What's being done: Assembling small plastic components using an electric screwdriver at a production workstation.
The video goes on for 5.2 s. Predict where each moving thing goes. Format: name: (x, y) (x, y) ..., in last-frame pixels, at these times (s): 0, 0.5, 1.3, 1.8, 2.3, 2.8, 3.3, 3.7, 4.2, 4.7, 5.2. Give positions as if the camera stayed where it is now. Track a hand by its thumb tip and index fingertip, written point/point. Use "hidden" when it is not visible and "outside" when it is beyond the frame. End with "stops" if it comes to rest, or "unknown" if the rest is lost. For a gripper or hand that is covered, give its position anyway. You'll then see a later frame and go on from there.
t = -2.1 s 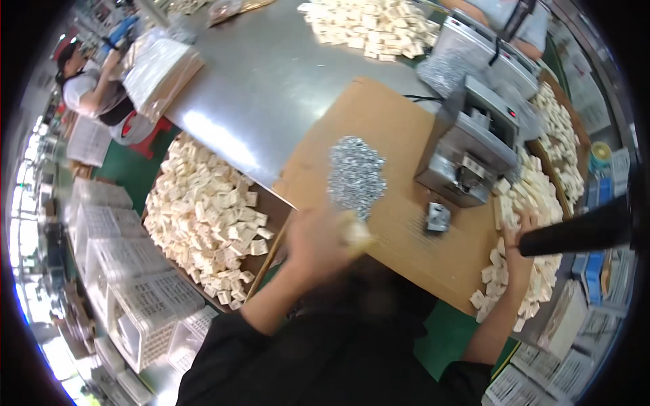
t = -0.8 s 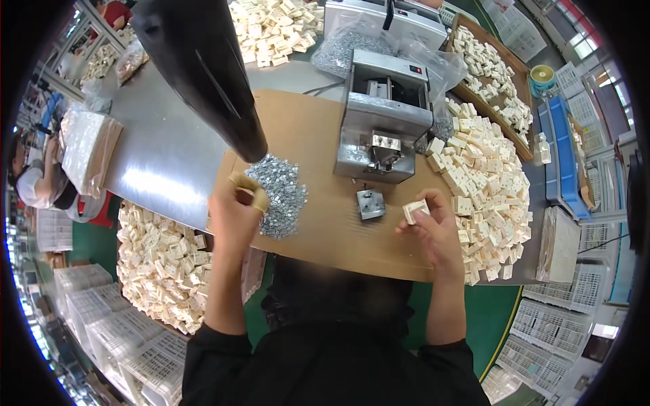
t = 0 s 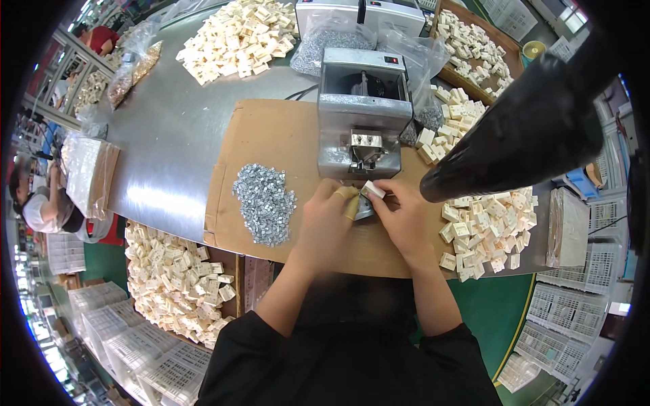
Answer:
black electric screwdriver: (518, 137) (518, 137) (518, 137) (518, 137) (518, 137) (518, 137) (518, 137) (518, 137) (491, 116) (467, 123) (457, 165)
cream plastic housing: (373, 190) (360, 199) (361, 202) (403, 198) (401, 200) (380, 190) (371, 193) (358, 201) stops
left hand: (354, 199)/(352, 191) (345, 218)/(349, 190) (350, 215)/(350, 189) (351, 207)/(350, 190) (352, 208)/(355, 198) (357, 197)/(355, 190) (358, 201)/(356, 192) (340, 216)/(340, 189) (368, 211)/(361, 189) stops
right hand: (373, 195)/(376, 183) (359, 216)/(363, 206) (386, 202)/(405, 171) (403, 198)/(397, 184) (402, 200)/(400, 182) (381, 194)/(384, 178) (372, 204)/(376, 193) (372, 231)/(378, 210) (474, 112)/(469, 62) (476, 153)/(457, 75) (456, 198)/(450, 119)

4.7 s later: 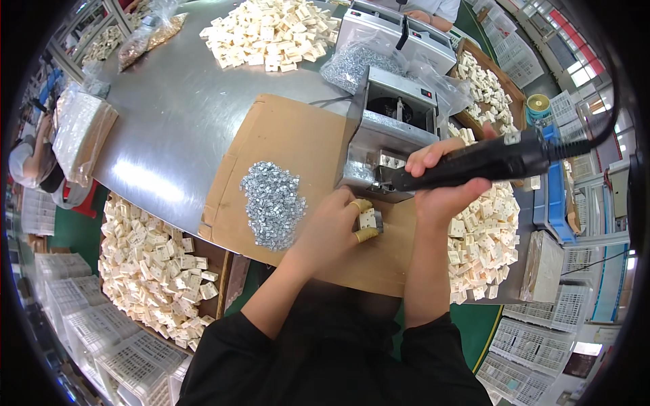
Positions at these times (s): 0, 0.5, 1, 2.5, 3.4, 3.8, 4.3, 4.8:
black electric screwdriver: (477, 163) (462, 199) (454, 185) (473, 193) stops
cream plastic housing: hidden hidden hidden hidden (409, 210) (395, 210) (382, 210) (374, 216)
left hand: (371, 232)/(368, 207) (370, 231)/(369, 206) (372, 230)/(369, 209) (251, 212)/(242, 196) (320, 218)/(321, 209) (368, 210)/(367, 200) (368, 213)/(366, 205) (354, 231)/(358, 200)
right hand: (499, 194)/(487, 123) (473, 228)/(471, 159) (451, 215)/(439, 148) (450, 228)/(460, 213) (406, 212)/(410, 201) (388, 210)/(396, 204) (381, 223)/(387, 213) (382, 230)/(388, 213)

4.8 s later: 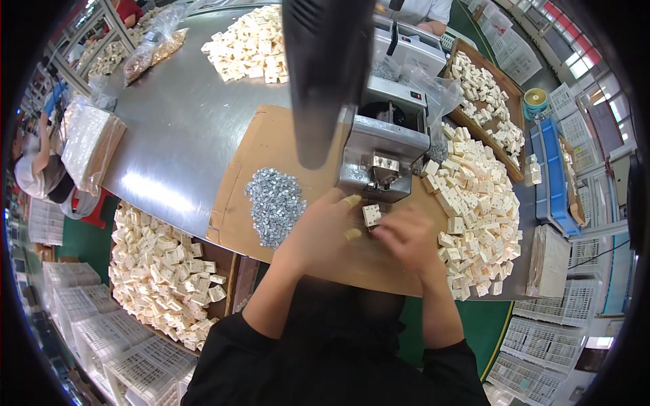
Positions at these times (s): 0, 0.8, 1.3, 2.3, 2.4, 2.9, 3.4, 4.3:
black electric screwdriver: (325, 56) (496, 164) (462, 150) (445, 172) (445, 171) (403, 151) (508, 154) (508, 154)
small metal jig block: (374, 220) (379, 220) (378, 220) (379, 221) (381, 220) (383, 221) (385, 222) (393, 238)
cream plastic housing: (372, 214) (375, 216) (373, 215) (375, 216) (377, 216) (379, 217) (385, 221) hidden
left hand: (355, 230)/(357, 201) (376, 236)/(374, 201) (375, 234)/(374, 200) (378, 226)/(373, 207) (379, 224)/(373, 209) (372, 222)/(369, 216) (388, 231)/(382, 211) (230, 213)/(224, 201)
right hand: (381, 228)/(385, 211) (510, 165)/(492, 103) (477, 178)/(456, 107) (444, 196)/(423, 143) (442, 195)/(420, 142) (392, 168)/(389, 139) (450, 182)/(455, 169) (440, 191)/(434, 179)

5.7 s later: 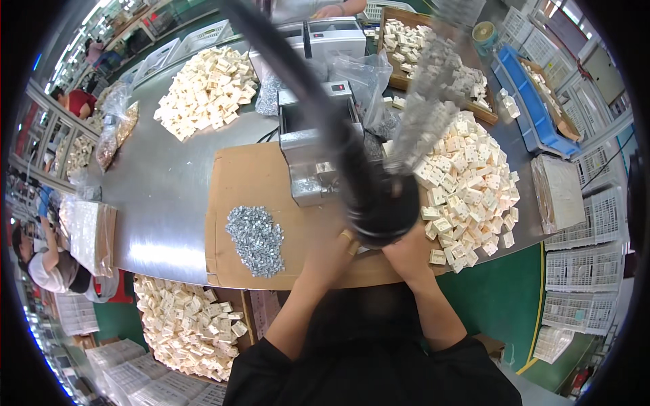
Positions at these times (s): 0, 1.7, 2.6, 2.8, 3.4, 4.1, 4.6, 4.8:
black electric screwdriver: (381, 208) (445, 116) (399, 124) (395, 144) (425, 194) (417, 197) (419, 200) (423, 201)
left hand: (358, 239)/(357, 225) (371, 248)/(358, 218) (366, 245)/(355, 222) stops
right hand: (378, 229)/(385, 220) (392, 158)/(412, 88) (404, 151)/(376, 94) (398, 183)/(367, 115) (438, 225)/(406, 152) (434, 229)/(399, 155) (432, 235)/(400, 155) (436, 235)/(403, 155)

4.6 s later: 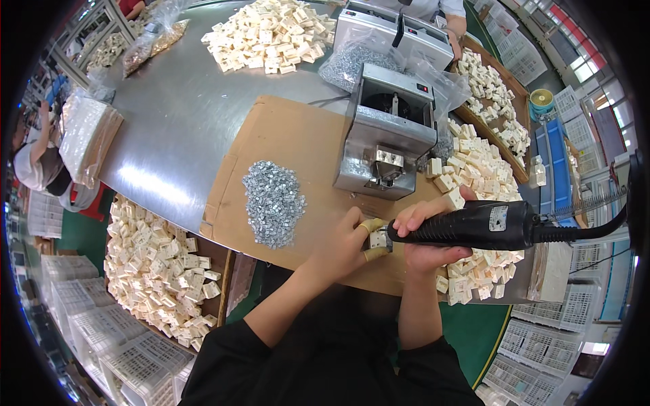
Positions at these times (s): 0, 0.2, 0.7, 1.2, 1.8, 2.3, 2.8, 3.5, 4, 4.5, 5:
black electric screwdriver: (469, 226) (472, 229) (472, 228) (469, 224) (477, 228) (495, 232) (501, 232) (486, 229) (477, 238) (465, 235) (474, 189)
left hand: (379, 248)/(380, 221) (380, 250)/(382, 222) (380, 250)/(382, 223) (380, 247)/(379, 223) (380, 252)/(383, 221) (382, 239)/(389, 222) (381, 236)/(388, 224) (377, 241)/(383, 219) (380, 251)/(386, 224) (379, 249)/(380, 226) (391, 237)/(383, 227)
right hand: (475, 264)/(463, 178) (478, 265)/(465, 179) (478, 260)/(466, 179) (474, 254)/(462, 177) (483, 260)/(474, 178) (511, 268)/(502, 182) (519, 269)/(512, 180) (497, 262)/(487, 179) (488, 265)/(484, 190) (456, 262)/(446, 185) (467, 229)/(445, 165)

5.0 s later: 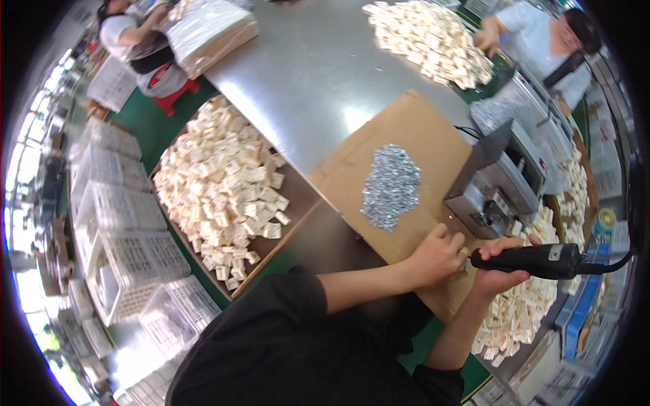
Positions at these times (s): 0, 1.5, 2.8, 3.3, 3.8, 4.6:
black electric screwdriver: (530, 261) (442, 131) stops
left hand: (456, 266)/(455, 254) (219, 175)/(208, 176) (292, 141)/(293, 133) (404, 161)/(406, 155) (408, 158)/(407, 152) (429, 227)/(427, 221)

